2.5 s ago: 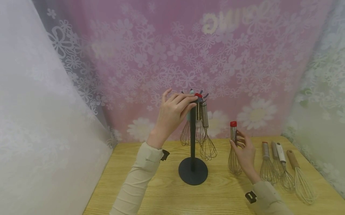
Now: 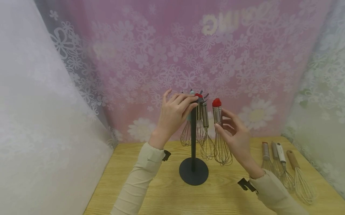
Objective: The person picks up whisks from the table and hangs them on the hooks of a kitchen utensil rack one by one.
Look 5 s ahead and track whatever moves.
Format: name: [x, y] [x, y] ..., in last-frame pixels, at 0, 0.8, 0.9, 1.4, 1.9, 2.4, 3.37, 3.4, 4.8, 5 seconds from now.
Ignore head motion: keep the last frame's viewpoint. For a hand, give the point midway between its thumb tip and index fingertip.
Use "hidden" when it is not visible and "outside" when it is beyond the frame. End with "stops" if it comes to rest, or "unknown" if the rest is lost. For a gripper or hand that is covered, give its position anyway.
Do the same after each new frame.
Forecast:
steel whisk with red cap: [220, 131] [218, 131] [218, 131] [210, 130] [207, 130] [206, 130] [207, 127] [207, 127] [207, 124] [207, 124]
right hand: [221, 118] [215, 115] [215, 116] [210, 117] [208, 118] [208, 118] [212, 118] [212, 118] [225, 119] [228, 119]

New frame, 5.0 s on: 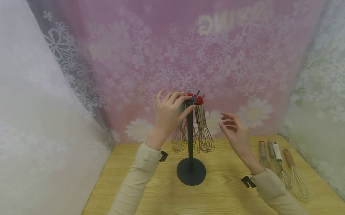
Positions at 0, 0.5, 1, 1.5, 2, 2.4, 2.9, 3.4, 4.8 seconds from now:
right hand: [224, 119] [229, 120] [233, 121] [239, 123] [246, 124] [252, 123] [258, 123] [259, 130] unknown

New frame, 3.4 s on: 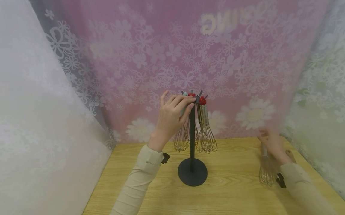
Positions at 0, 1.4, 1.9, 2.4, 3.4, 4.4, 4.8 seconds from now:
large steel whisk with red cap: [265, 162] hidden [263, 163] [261, 160] [257, 153] [254, 146] [253, 146]

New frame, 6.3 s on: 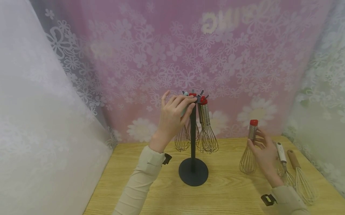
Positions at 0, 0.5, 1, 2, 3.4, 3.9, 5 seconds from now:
large steel whisk with red cap: [250, 146] [247, 146] [245, 147] [241, 145] [236, 145] [235, 143] [230, 141]
right hand: [255, 134] [252, 135] [250, 135] [245, 132] [241, 132] [239, 130] [233, 128]

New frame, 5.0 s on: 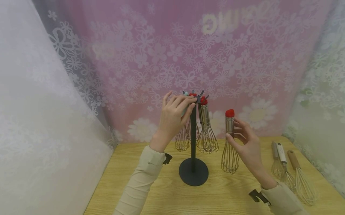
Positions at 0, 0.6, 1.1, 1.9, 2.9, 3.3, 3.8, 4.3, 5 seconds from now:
large steel whisk with red cap: [230, 140] [228, 138] [226, 137] [222, 133] [217, 131] [215, 132] [214, 132] [215, 132] [219, 132]
right hand: [233, 128] [231, 126] [229, 123] [224, 120] [218, 117] [215, 117] stops

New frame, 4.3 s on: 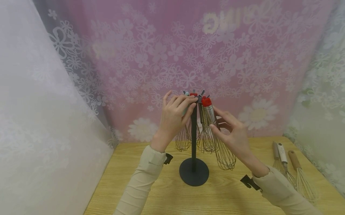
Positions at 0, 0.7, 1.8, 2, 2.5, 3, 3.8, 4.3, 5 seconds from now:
large steel whisk with red cap: [216, 132] [220, 132] [211, 133] [209, 133] [207, 132] [207, 131] [206, 130] [206, 130] [207, 127]
right hand: [215, 117] [216, 116] [210, 118] [209, 119] [208, 120] [208, 119] [207, 119] [208, 119] [210, 118]

